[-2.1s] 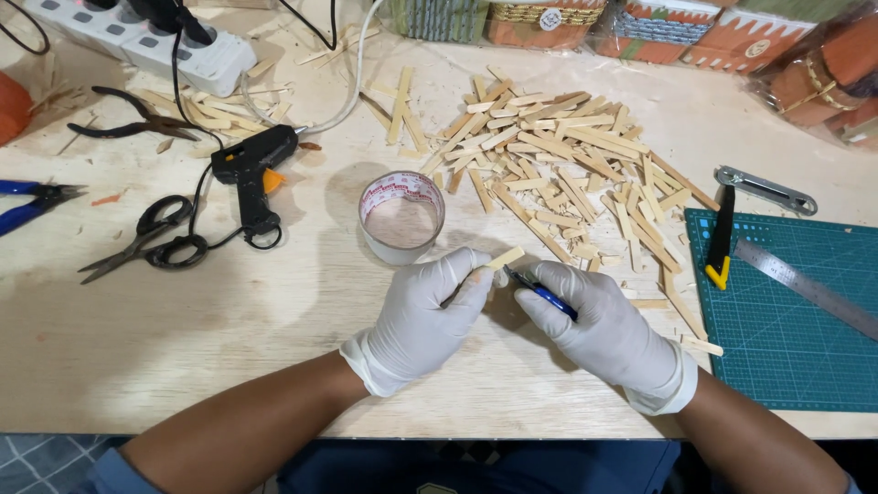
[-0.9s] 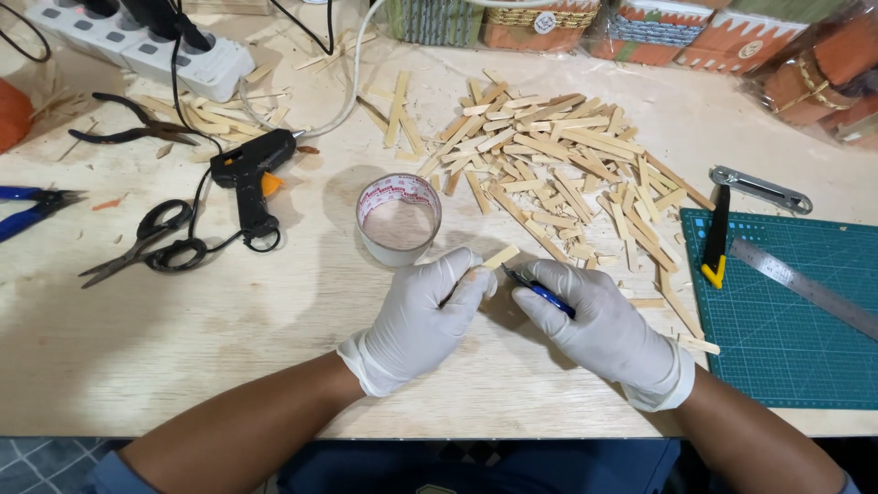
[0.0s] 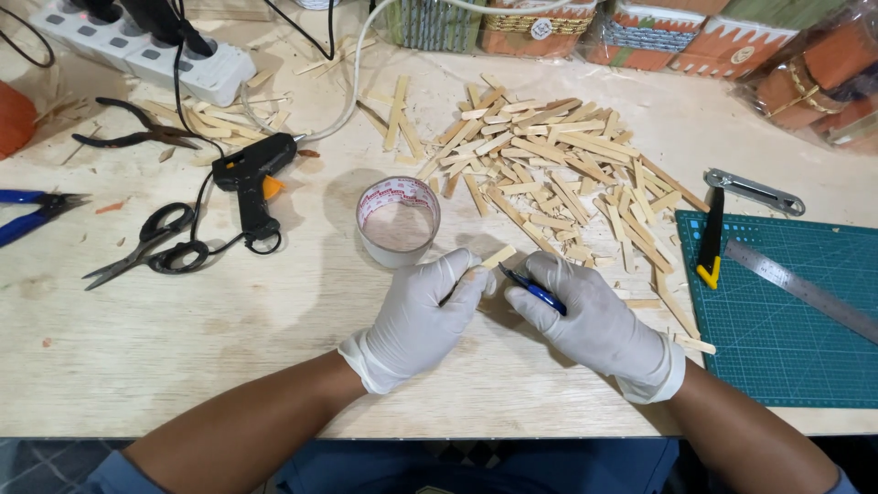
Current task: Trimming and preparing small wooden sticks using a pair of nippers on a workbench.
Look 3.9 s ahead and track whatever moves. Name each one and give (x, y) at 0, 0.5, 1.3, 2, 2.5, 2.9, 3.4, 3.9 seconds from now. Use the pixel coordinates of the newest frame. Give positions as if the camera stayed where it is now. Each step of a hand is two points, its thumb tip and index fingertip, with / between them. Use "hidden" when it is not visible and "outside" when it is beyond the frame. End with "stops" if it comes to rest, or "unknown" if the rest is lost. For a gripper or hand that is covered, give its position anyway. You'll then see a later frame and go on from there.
right hand: (504, 294)/(516, 294) (499, 288)/(512, 278) (500, 285)/(510, 277) (504, 288)/(517, 277) (507, 295)/(528, 297) (500, 298)/(527, 298) (505, 290)/(530, 293) (508, 283)/(532, 270)

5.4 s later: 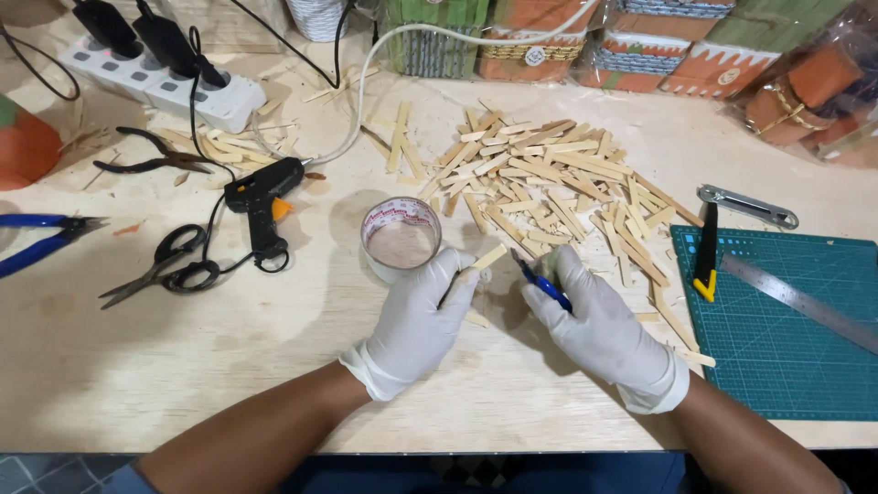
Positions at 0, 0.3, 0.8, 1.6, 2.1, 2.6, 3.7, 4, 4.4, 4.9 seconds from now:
blue-handled nippers: (540, 281) (535, 294) (534, 297) (533, 300) (533, 301) (533, 306) (524, 293) stops
small flat wooden stick: (481, 262) (484, 266) (490, 270) (492, 274) (493, 277) (498, 285) (492, 274) (497, 281) stops
left hand: (475, 270)/(475, 277) (473, 273)/(475, 282) (478, 277)/(481, 284) (479, 283)/(484, 286) (482, 283)/(487, 283) (485, 294)/(492, 296) (478, 284)/(486, 280) (478, 290)/(486, 295) stops
right hand: (528, 292)/(542, 287) (521, 302)/(537, 300) (516, 304)/(533, 288) (507, 298)/(512, 290) (511, 302)/(512, 296) (511, 306)/(525, 316) (500, 293)/(516, 292) (493, 299)/(520, 293) (509, 295)/(522, 299) (506, 296)/(517, 288)

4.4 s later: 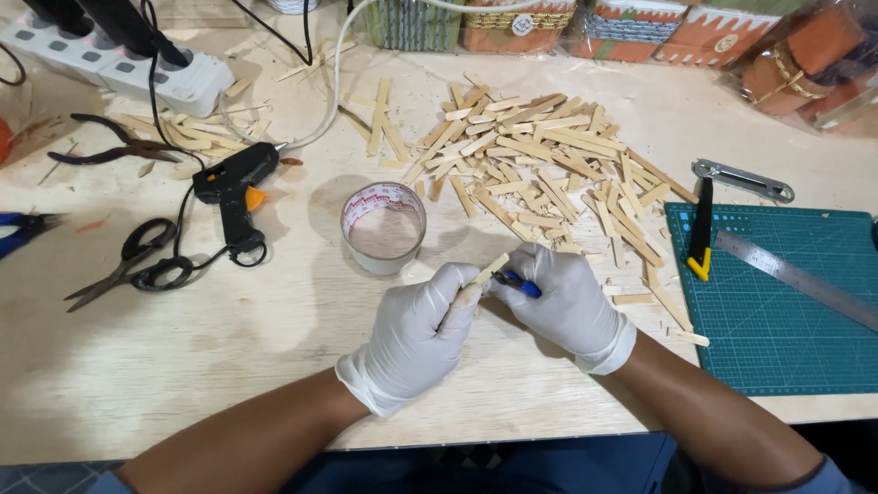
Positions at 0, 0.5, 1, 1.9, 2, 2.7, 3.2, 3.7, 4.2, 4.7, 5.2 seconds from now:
blue-handled nippers: (517, 283) (517, 282) (516, 280) (517, 286) (518, 286) (526, 290) (528, 276) (528, 265) (558, 274) (550, 291) (592, 205)
small flat wooden stick: (486, 273) (484, 273) (475, 264) (482, 268) (482, 268) (492, 279) (483, 267) (450, 244) (490, 279) (482, 272) (492, 291)
left hand: (471, 285)/(477, 292) (468, 281)/(472, 289) (461, 274)/(467, 273) (464, 282)/(474, 281) (464, 280)/(475, 279) (475, 288)/(483, 290) (469, 274)/(472, 276) (436, 258)/(442, 263) (478, 287)/(471, 302) (473, 273)/(474, 286) (484, 300)/(494, 299)
right hand: (499, 283)/(513, 286) (496, 284)/(507, 275) (496, 279)/(521, 269) (501, 282)/(503, 282) (498, 281)/(501, 286) (510, 290)/(523, 299) (501, 281)/(513, 269) (512, 260)/(512, 241) (507, 272)/(517, 259) (499, 276)/(510, 270) (559, 200)/(586, 165)

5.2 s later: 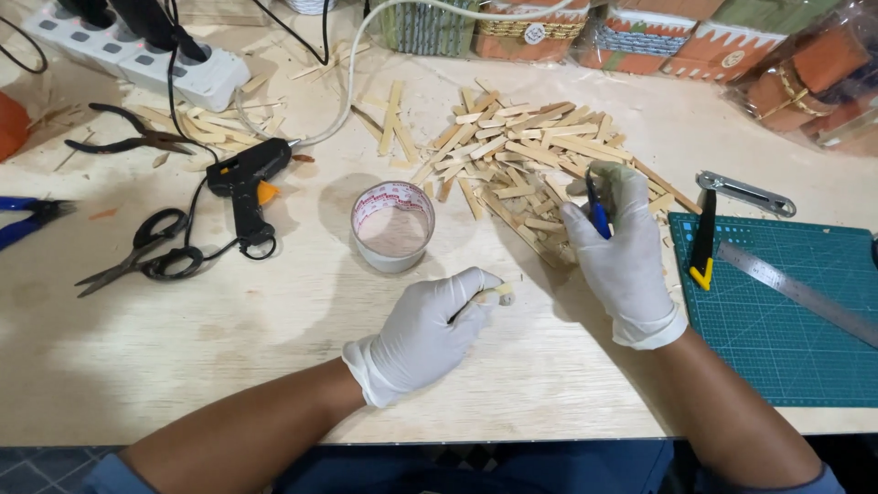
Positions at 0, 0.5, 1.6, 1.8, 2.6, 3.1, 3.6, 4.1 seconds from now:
blue-handled nippers: (598, 210) (535, 274) (533, 289) (531, 290) (525, 294) (526, 290) (527, 294) (532, 285)
small flat wooden stick: (498, 291) (480, 263) (485, 276) (486, 277) (488, 281) (487, 281) (492, 288) (483, 277)
left hand: (489, 300)/(499, 299) (475, 265)/(482, 267) (479, 278)/(493, 279) (480, 279)/(494, 277) (482, 287)/(488, 277) (480, 286)/(484, 276) (483, 293)/(489, 285) (473, 281)/(481, 274)
right hand: (565, 204)/(593, 171) (521, 280)/(535, 285) (506, 293)/(511, 288) (502, 291)/(509, 292) (504, 290)/(518, 300) (488, 299)/(515, 286) (495, 295)/(519, 295) (498, 279)/(519, 281)

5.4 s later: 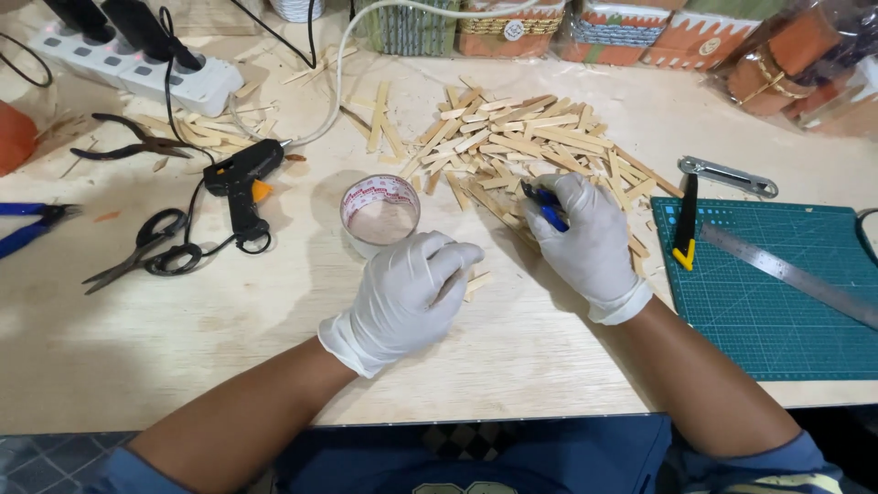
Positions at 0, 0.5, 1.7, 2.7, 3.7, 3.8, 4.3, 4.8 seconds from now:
blue-handled nippers: (546, 207) (581, 179) (570, 153) (579, 182) (598, 180) (621, 169) (612, 154) (526, 245)
small flat wooden stick: hidden (477, 291) (479, 266) (479, 273) (475, 258) (475, 256) (459, 238) (458, 236)
left hand: (460, 264)/(473, 261) (492, 297)/(464, 286) (475, 266)/(472, 258) (478, 282)/(481, 273) (473, 269)/(480, 268) (473, 265)/(480, 268) (455, 253)/(470, 245) (458, 246)/(462, 245)
right hand: (526, 208)/(540, 188) (555, 199)/(584, 166) (551, 201)/(591, 151) (576, 168)/(558, 155) (578, 150)/(548, 176) (622, 131)/(573, 151) (574, 171)/(584, 164) (508, 267)/(507, 229)

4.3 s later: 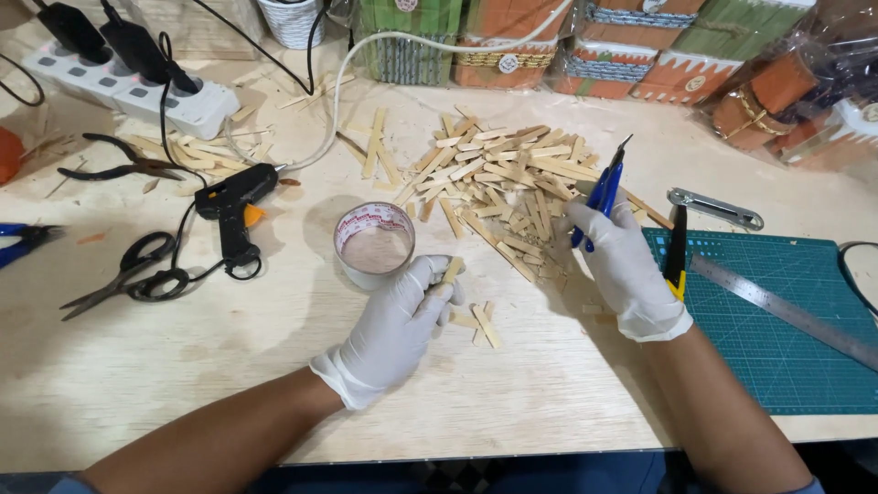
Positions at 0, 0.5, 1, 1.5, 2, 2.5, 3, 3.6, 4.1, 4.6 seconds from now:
blue-handled nippers: (604, 192) (519, 280) (503, 291) (512, 275) (500, 292) (501, 292) (502, 294) (503, 297) (505, 303) (507, 313)
small flat wooden stick: (451, 272) (451, 271) (455, 276) (455, 275) (456, 277) (454, 273) (456, 276) (459, 280) (462, 287) (464, 299)
left hand: (448, 287)/(463, 279) (451, 280)/(454, 279) (457, 287)/(458, 283) (459, 292)/(460, 289) (460, 291)/(461, 284) (458, 288)/(460, 285) (458, 292)/(463, 288) (462, 296)/(468, 292) (467, 307)/(471, 305) (471, 314)/(470, 317)
right hand: (566, 208)/(576, 201) (501, 303)/(500, 263) (489, 313)/(486, 264) (501, 290)/(494, 260) (482, 303)/(475, 272) (492, 300)/(487, 297) (487, 303)/(480, 288) (489, 305)/(485, 294) (483, 304)/(500, 310) (482, 317)/(498, 319)

